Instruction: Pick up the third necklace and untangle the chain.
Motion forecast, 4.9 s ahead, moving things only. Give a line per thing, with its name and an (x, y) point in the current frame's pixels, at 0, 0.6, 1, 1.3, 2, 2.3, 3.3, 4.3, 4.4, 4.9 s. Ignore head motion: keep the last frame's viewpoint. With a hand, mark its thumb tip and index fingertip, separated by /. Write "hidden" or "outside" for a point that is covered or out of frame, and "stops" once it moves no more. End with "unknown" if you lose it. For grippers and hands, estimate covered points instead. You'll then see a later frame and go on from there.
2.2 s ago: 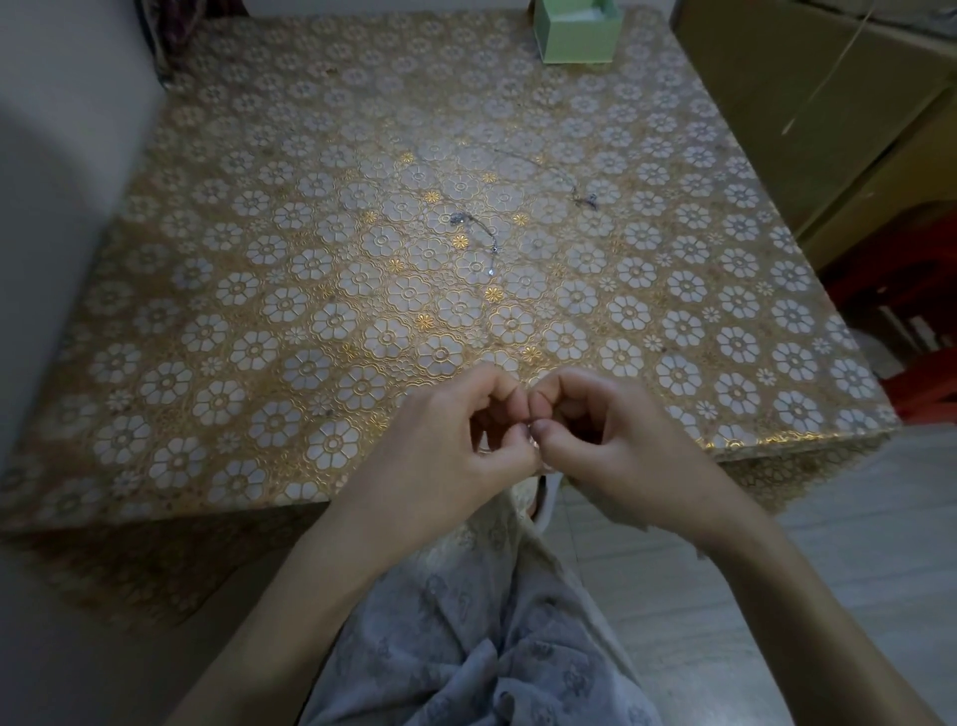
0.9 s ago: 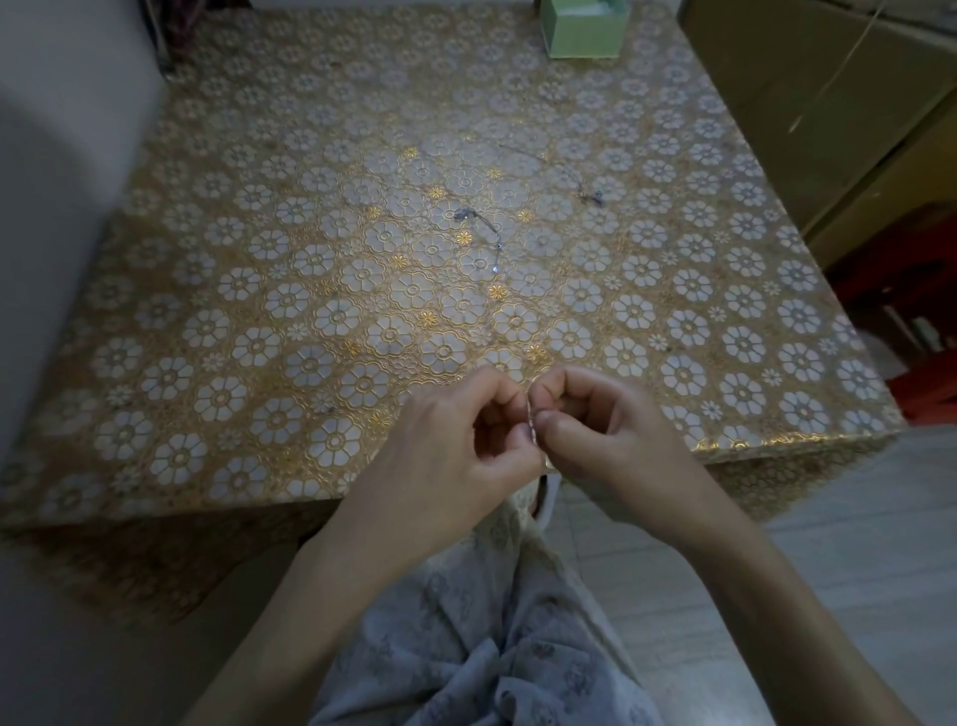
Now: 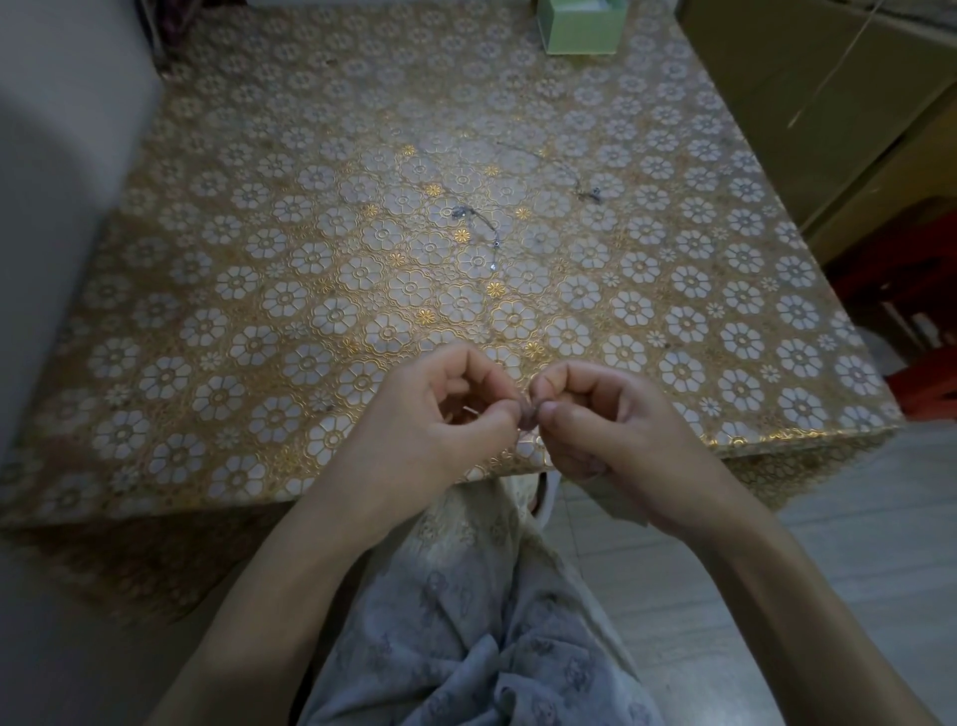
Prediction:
thin silver chain necklace: (531, 413) (530, 411) (528, 413) (525, 418) (523, 417) (522, 425) (526, 400) (524, 405) (519, 407) (514, 423)
left hand: (526, 415)/(526, 409) (538, 400)/(541, 412) (537, 396)/(539, 417) (530, 411)/(532, 428) (524, 417)/(526, 430) (521, 421)/(510, 432) (518, 364)/(514, 377) (521, 396)/(515, 400) (506, 391)/(507, 402) (513, 427)/(525, 432)
right hand: (534, 414)/(538, 423) (535, 410)/(541, 416) (532, 409)/(537, 423) (529, 421)/(529, 428) (515, 412)/(528, 427) (519, 429)/(529, 441) (534, 390)/(540, 409) (530, 377)/(540, 398) (523, 382)/(532, 406) (521, 408)/(527, 427)

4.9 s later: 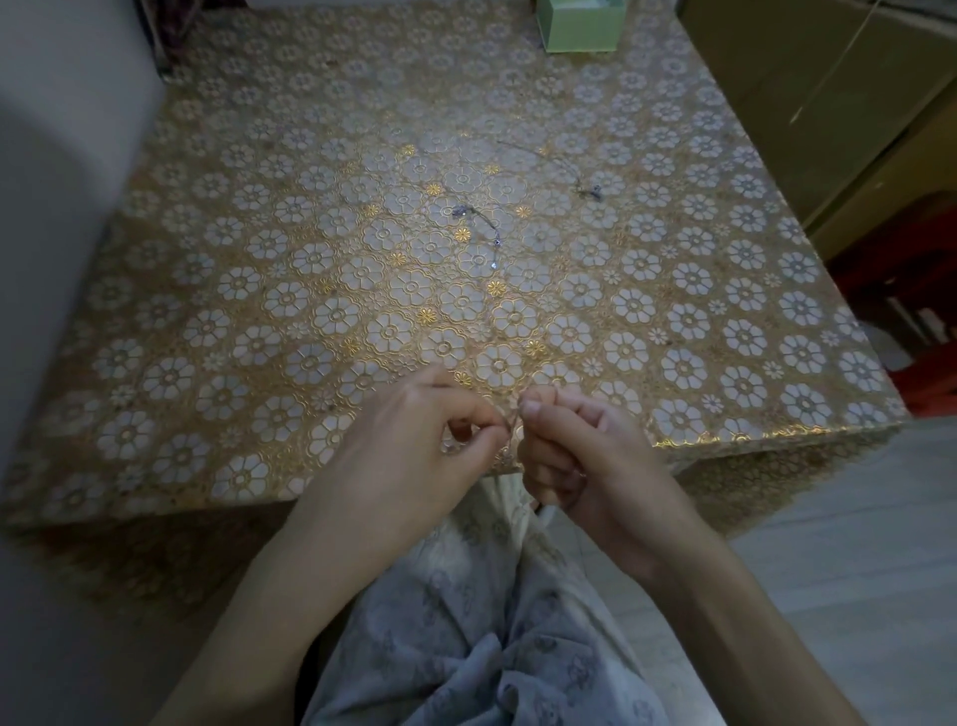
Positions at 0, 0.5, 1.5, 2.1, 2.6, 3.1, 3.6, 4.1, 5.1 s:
thin silver chain necklace: (514, 421) (517, 427) (518, 446) (514, 438) (500, 442) (503, 451) (505, 451) (499, 452) (496, 449)
left hand: (513, 425)/(526, 430) (517, 431)/(530, 426) (513, 438)/(520, 447) (503, 445)/(512, 453) (494, 425)/(502, 441) (475, 444)/(506, 460) (468, 433)/(482, 438) (467, 422)/(474, 423) (470, 415)/(469, 430)
right hand: (521, 406)/(527, 424) (523, 426)/(522, 444) (520, 441)/(523, 455) (526, 431)/(528, 448) (507, 435)/(520, 454) (516, 443)/(521, 456) (511, 445)/(516, 452) stops

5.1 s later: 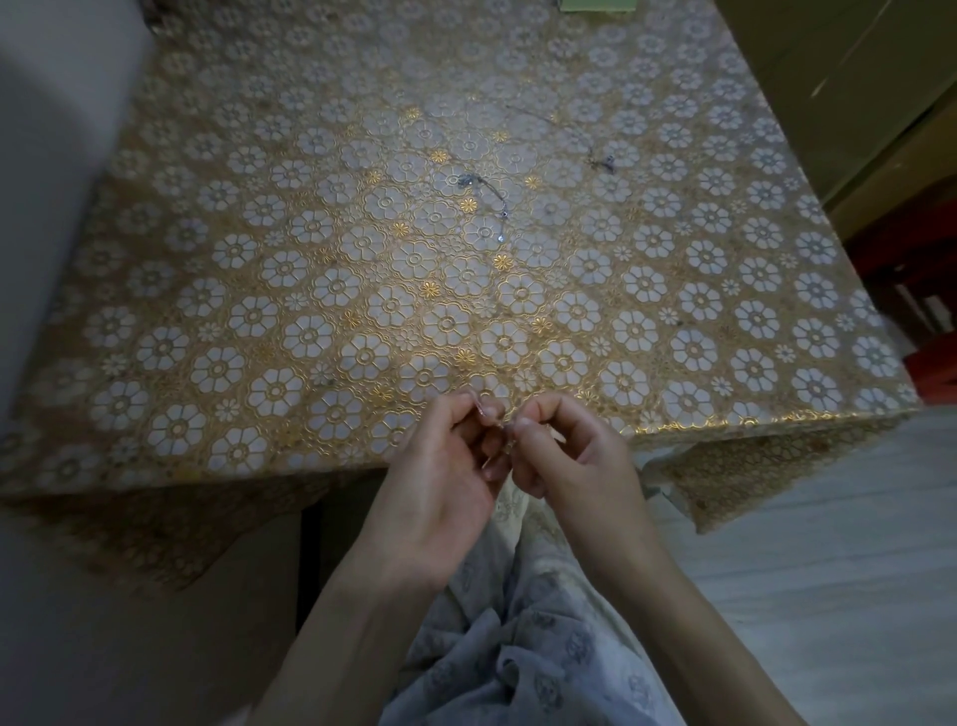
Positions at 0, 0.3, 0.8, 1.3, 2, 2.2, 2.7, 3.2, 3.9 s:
thin silver chain necklace: (502, 428) (501, 430) (497, 433) (494, 427) (501, 436) (502, 433) (511, 430) (520, 426) (531, 398)
left hand: (475, 393)/(475, 408) (485, 388)/(484, 393) (484, 392)/(489, 380) (472, 392)/(480, 370) (495, 399)/(503, 416) (487, 401)/(489, 413) (454, 395)/(465, 386) (467, 380)/(465, 347) (532, 401)/(543, 406)
right hand: (511, 422)/(518, 436) (503, 428)/(509, 443) (501, 430)/(510, 443) (501, 424)/(506, 439) (505, 429)/(504, 442) (513, 432)/(514, 443) (533, 418)/(542, 434) (529, 419)/(536, 438) (533, 388)/(533, 411)

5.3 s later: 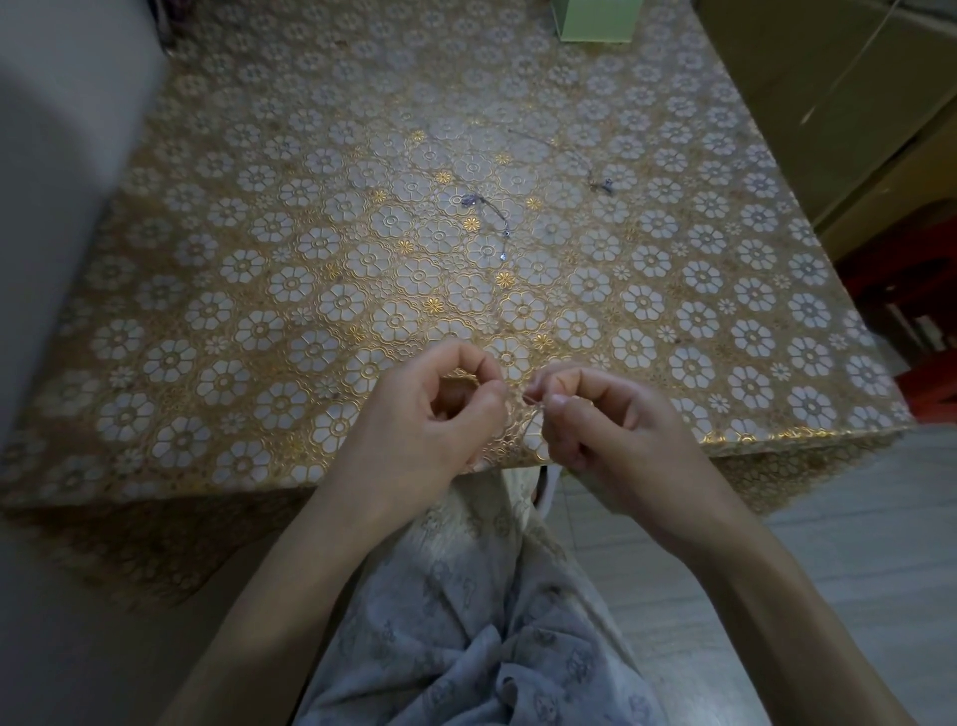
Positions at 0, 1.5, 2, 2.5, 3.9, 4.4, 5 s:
thin silver chain necklace: (531, 415) (524, 423) (533, 436) (524, 419) (531, 440) (524, 434) (518, 427)
left hand: (509, 379)/(507, 400) (528, 420)/(529, 433) (528, 427)/(529, 443) (516, 397)/(516, 413) (528, 441)/(524, 442) (531, 440)/(521, 441) (517, 437)/(511, 441)
right hand: (542, 399)/(525, 414) (520, 422)/(523, 441) (534, 427)/(543, 450) (524, 404)/(525, 428) (525, 436)/(537, 440) (513, 450)/(527, 450) (525, 433)/(531, 430)

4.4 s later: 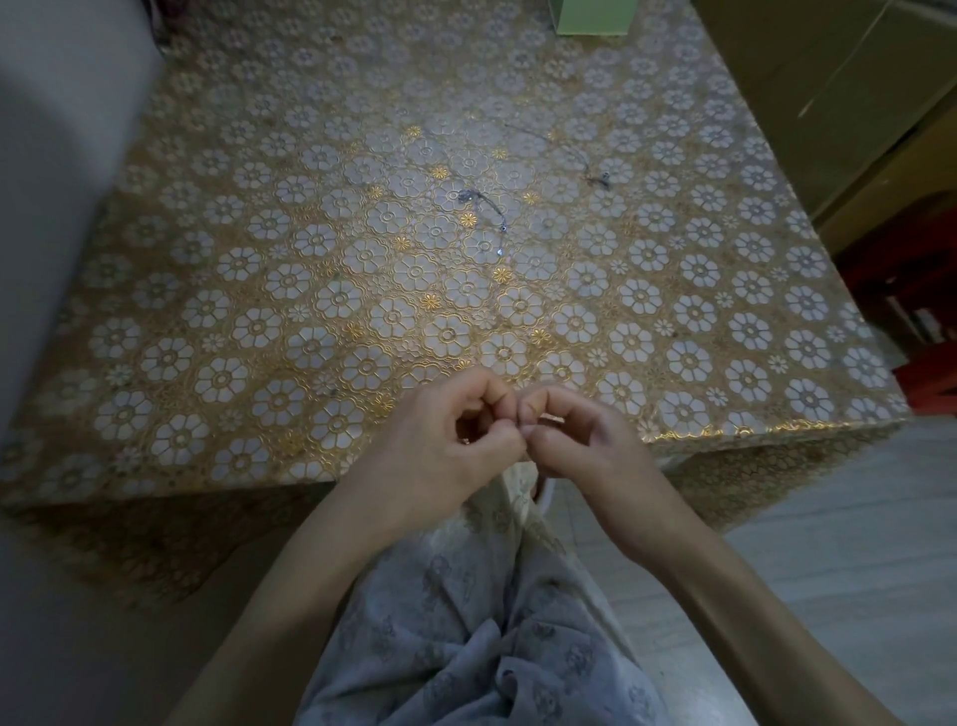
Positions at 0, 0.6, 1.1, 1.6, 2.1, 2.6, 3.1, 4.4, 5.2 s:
thin silver chain necklace: (520, 428) (515, 421) (526, 414) (520, 416) (531, 419) (528, 413) (533, 410) (533, 419) (530, 424)
left hand: (527, 434)/(518, 435) (514, 431)/(508, 435) (520, 415)/(518, 420) (494, 393)/(495, 404) (533, 419)/(535, 426) (495, 371)/(511, 379) (544, 405)/(538, 419) (533, 416)/(551, 417) (540, 434)/(529, 432)
right hand: (510, 444)/(524, 444) (522, 426)/(527, 424) (537, 410)/(539, 408) (532, 401)/(539, 408) (535, 402)/(538, 411) (540, 390)/(547, 405) (533, 397)/(533, 414) (531, 428)/(543, 441) (525, 428)/(532, 443)

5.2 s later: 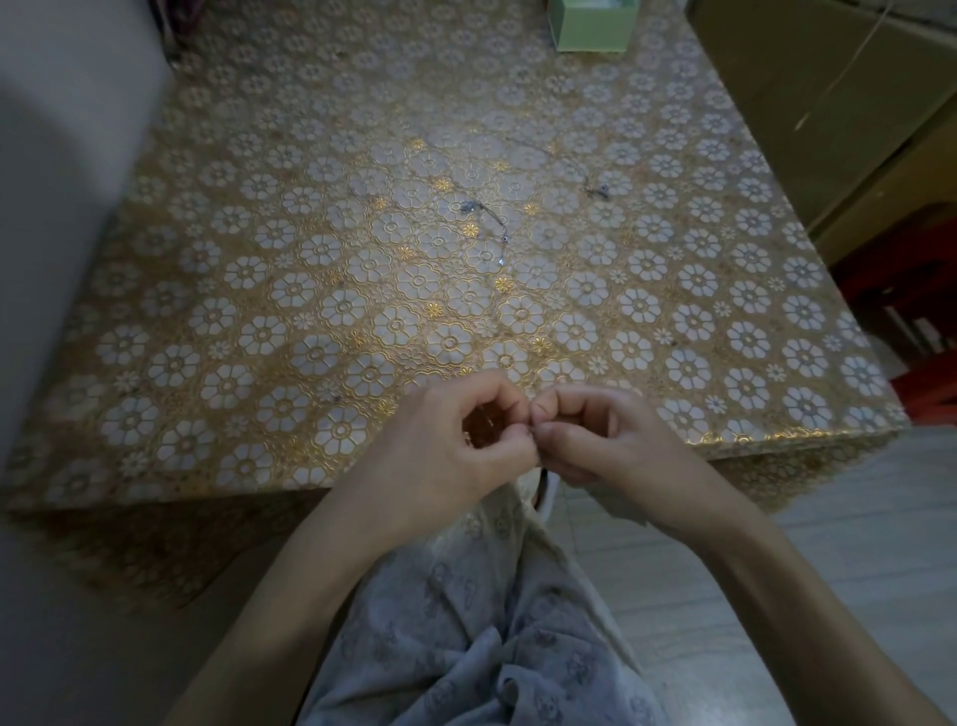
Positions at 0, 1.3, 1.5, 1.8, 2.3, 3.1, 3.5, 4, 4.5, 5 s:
thin silver chain necklace: (531, 430) (525, 418) (530, 418) (520, 408) (529, 420) (530, 409) (522, 406) (516, 414) (524, 432) (519, 412)
left hand: (541, 439)/(530, 438) (526, 423)/(519, 427) (529, 422)/(522, 427) (519, 410)/(512, 409) (525, 411)/(527, 412) (532, 406)/(540, 392) (522, 404)/(525, 409) (511, 408)/(514, 418) (523, 433)/(512, 436) (512, 405)/(522, 424)
right hand: (526, 433)/(534, 448) (527, 418)/(530, 432) (531, 419)/(532, 434) (513, 411)/(525, 423) (531, 406)/(537, 418) (535, 403)/(539, 415) (527, 400)/(535, 416) (514, 415)/(519, 423) (516, 431)/(532, 431) (522, 420)/(524, 424)

